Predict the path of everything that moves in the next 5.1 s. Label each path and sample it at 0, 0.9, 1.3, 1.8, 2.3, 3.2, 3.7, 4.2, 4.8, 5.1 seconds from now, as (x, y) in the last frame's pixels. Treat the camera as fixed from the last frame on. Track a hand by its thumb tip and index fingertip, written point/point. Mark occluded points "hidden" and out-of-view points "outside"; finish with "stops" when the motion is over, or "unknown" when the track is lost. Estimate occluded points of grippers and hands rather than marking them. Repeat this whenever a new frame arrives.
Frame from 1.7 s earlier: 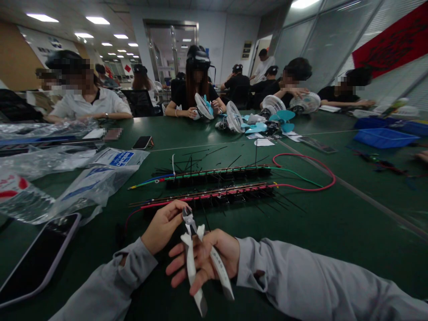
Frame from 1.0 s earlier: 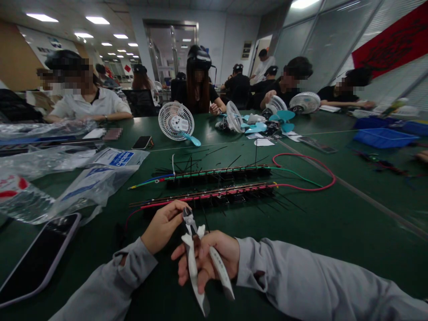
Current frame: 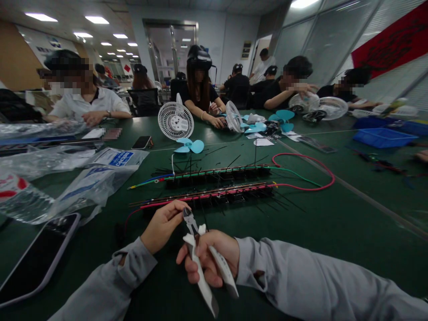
right hand: (199, 251)/(178, 258) (201, 249)/(184, 257) (202, 256)/(170, 258) (201, 256)/(170, 257) (200, 255)/(172, 257) (199, 250)/(188, 255) (200, 250)/(173, 259) (199, 251)/(171, 258) (197, 249)/(175, 258) (198, 247)/(180, 258)

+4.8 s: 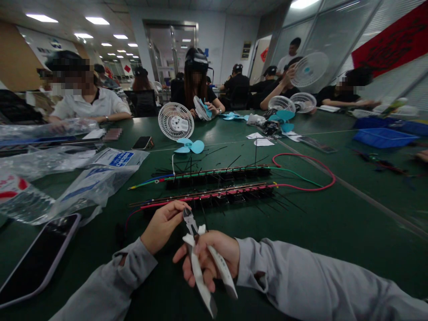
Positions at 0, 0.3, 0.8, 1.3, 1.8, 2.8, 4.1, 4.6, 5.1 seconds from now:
right hand: (197, 249)/(175, 259) (198, 247)/(180, 259) (199, 249)/(184, 257) (200, 250)/(187, 257) (204, 250)/(172, 260) (204, 254)/(175, 256) (198, 250)/(190, 253) stops

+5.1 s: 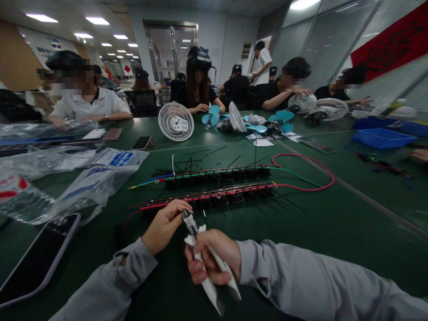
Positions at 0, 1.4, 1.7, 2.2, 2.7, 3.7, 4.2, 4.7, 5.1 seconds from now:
right hand: (198, 251)/(190, 255) (198, 252)/(176, 255) (199, 254)/(177, 255) (200, 256)/(175, 255) (197, 251)/(183, 254) (201, 249)/(191, 252) (201, 250)/(191, 253) (202, 253)/(182, 258) (201, 250)/(185, 257)

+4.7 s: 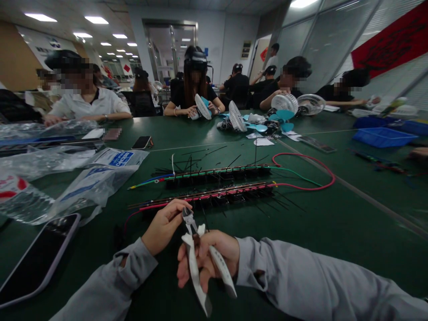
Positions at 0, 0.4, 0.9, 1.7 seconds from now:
left hand: (187, 211)/(191, 214) (186, 210)/(191, 213) (186, 210)/(190, 213) (183, 206)/(185, 204)
right hand: (201, 252)/(181, 257) (200, 249)/(184, 257) (202, 251)/(190, 256) (202, 248)/(178, 255)

